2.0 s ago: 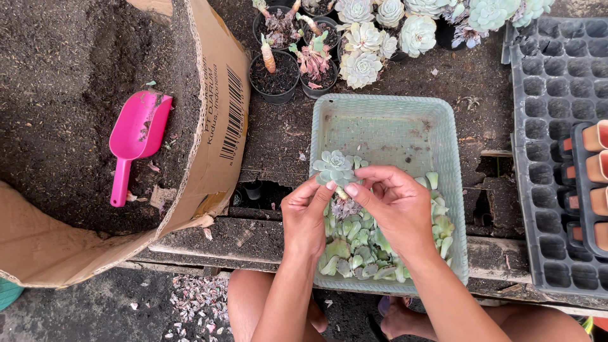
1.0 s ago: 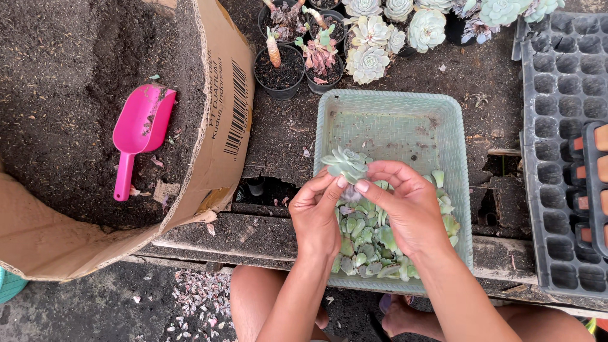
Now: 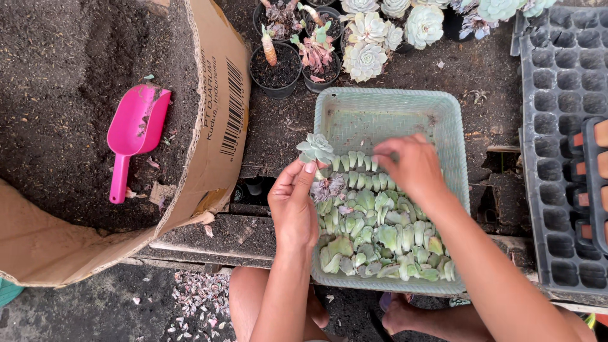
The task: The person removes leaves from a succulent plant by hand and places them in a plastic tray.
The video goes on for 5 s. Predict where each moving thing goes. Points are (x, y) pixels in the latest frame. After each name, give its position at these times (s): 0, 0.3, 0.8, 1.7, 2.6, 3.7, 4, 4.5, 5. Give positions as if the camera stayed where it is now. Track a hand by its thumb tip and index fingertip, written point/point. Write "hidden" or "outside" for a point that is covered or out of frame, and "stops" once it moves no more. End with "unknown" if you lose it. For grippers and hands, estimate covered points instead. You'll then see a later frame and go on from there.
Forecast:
pale green succulent rosette with stem: (315, 150) (307, 149) (307, 150) (247, 237) (420, 163) (359, 154) (354, 157) (374, 166) (385, 165)
small green succulent leaf: hidden hidden hidden hidden hidden (405, 151) (384, 160) hidden hidden
left hand: (312, 164)/(310, 154) (302, 166)/(299, 155) (303, 165)/(300, 155) (244, 258)/(234, 242) (422, 181)/(415, 173) (362, 166)/(364, 156) (350, 165)/(359, 162) (371, 173)/(385, 168) (389, 172)/(393, 164)
right hand: (375, 161)/(372, 154) (345, 210)/(346, 207) (343, 199)/(342, 195) (262, 306)/(260, 300) (427, 180)/(439, 158) (406, 158)/(401, 138) (385, 164)/(386, 157) (393, 184)/(395, 153) (402, 173)/(407, 149)

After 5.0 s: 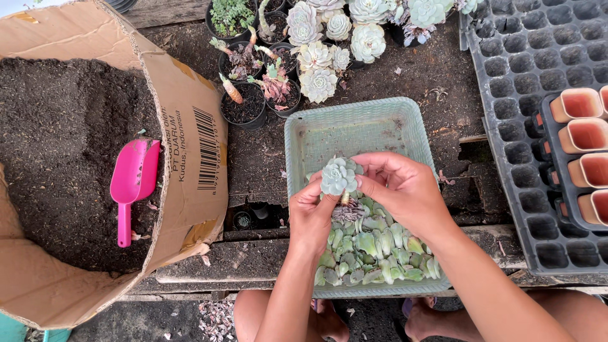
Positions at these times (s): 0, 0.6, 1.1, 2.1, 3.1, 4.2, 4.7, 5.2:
pale green succulent rosette with stem: (340, 178) (338, 178) (323, 169) (280, 193) (264, 231) (302, 208) (307, 216) (309, 216)
left hand: (345, 184)/(348, 175) (342, 187)/(344, 175) (330, 178)/(328, 166) (290, 197)/(285, 186) (272, 237)/(271, 213) (302, 216)/(290, 197) (297, 230)/(288, 199) (302, 235)/(299, 219)
right hand: (355, 183)/(357, 160) (349, 181)/(350, 161) (355, 173)/(356, 154) (337, 159)/(338, 160) (431, 253)/(422, 232) (440, 206)/(440, 190) (438, 209)/(436, 191) (434, 204)/(432, 187)

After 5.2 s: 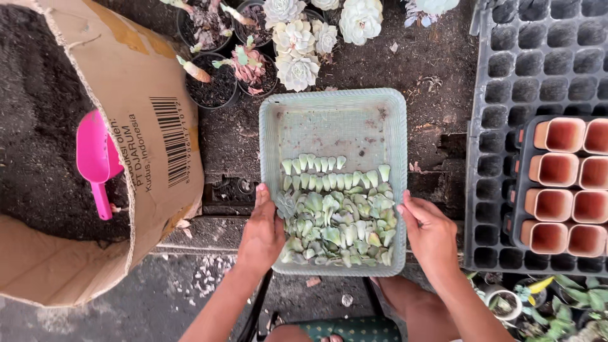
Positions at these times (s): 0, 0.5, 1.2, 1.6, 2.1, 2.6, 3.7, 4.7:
pale green succulent rosette with stem: (284, 204) (285, 203) (280, 205) (287, 205) (315, 177) (279, 203) (322, 207) (335, 190)
stool with green patterned seat: (347, 331) (347, 331) (347, 331) (349, 309) (358, 296) hidden hidden (331, 321)
left hand: (276, 223)/(274, 206) (274, 217)/(269, 195) (270, 223)/(267, 198) (273, 221)/(275, 218) (301, 184)/(294, 193) (272, 214)/(277, 207) (321, 214)/(319, 209) (332, 200)/(334, 172)
right hand: (400, 209)/(401, 194) (339, 319)/(332, 310) (305, 325)/(325, 315) (318, 289)/(333, 267) (317, 287)/(322, 252) unknown

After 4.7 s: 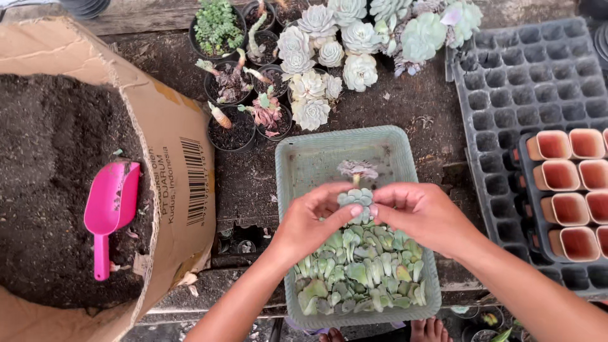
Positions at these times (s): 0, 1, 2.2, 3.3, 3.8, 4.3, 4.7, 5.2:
pale green succulent rosette with stem: (357, 203) (362, 218) (357, 197) (359, 216) (365, 217) (342, 190) (346, 193) (375, 204)
left hand: (357, 212)/(354, 185) (357, 226)/(363, 208) (355, 209)/(356, 192) (354, 226)/(360, 209) (357, 226)/(363, 212) (340, 196)/(340, 185) (342, 195)/(344, 186) (363, 210)/(374, 200)
right hand: (375, 212)/(365, 203) (386, 220)/(372, 208) (378, 193)/(368, 192) (375, 222)/(366, 209) (385, 216)/(375, 207) (379, 194)/(376, 191) (385, 196)/(377, 187) (389, 223)/(383, 201)

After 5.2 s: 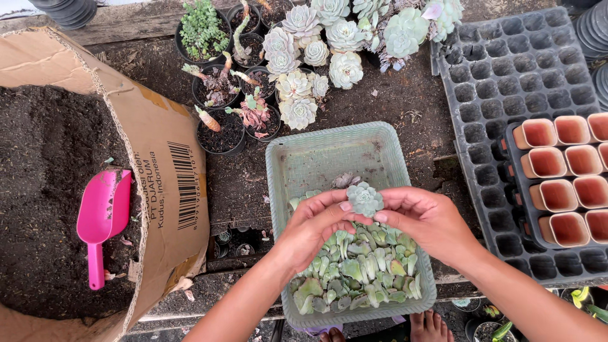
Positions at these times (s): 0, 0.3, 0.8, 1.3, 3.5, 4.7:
pale green succulent rosette with stem: (364, 199) (371, 197) (366, 202) (364, 201) (322, 176) (363, 224)
left hand: (351, 205)/(362, 196) (365, 221)/(364, 197) (362, 211)/(360, 202) (367, 208)/(366, 201) (322, 189)/(319, 181) (345, 223)/(355, 198)
right hand: (379, 218)/(372, 196) (389, 213)/(382, 195) (377, 225)/(374, 202) (383, 222)/(377, 206) (457, 276)/(443, 252) (387, 226)/(379, 215)

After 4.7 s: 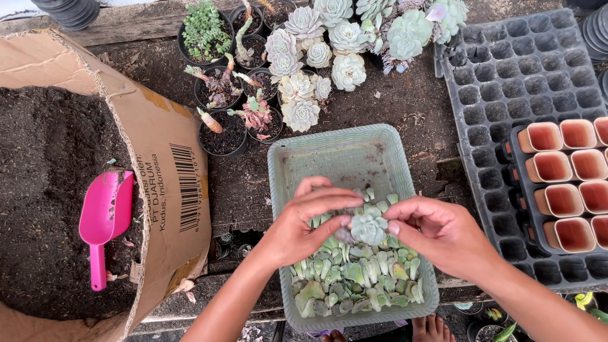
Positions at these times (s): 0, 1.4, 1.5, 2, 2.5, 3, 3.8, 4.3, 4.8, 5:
pale green succulent rosette with stem: (368, 227) (359, 222) (359, 217) (341, 191) (345, 200) (358, 211) (341, 190) (324, 182) (351, 206) (357, 207)
left hand: (350, 226)/(360, 202) (356, 224)/(355, 213) (355, 218)/(353, 208) (336, 198)/(336, 187) (340, 207)/(339, 197) (357, 215)/(358, 206) (339, 197)/(337, 187) (321, 186)/(320, 180) (348, 207)/(346, 195) (353, 212)/(352, 200)
right hand: (392, 230)/(384, 219) (376, 219)/(363, 213) (378, 217)/(367, 208) (381, 188)/(378, 189) (377, 185)/(379, 186) (376, 216)/(367, 206) (392, 191)/(383, 186) (393, 182)/(388, 187) (369, 219)/(362, 210) (371, 217)/(364, 206)

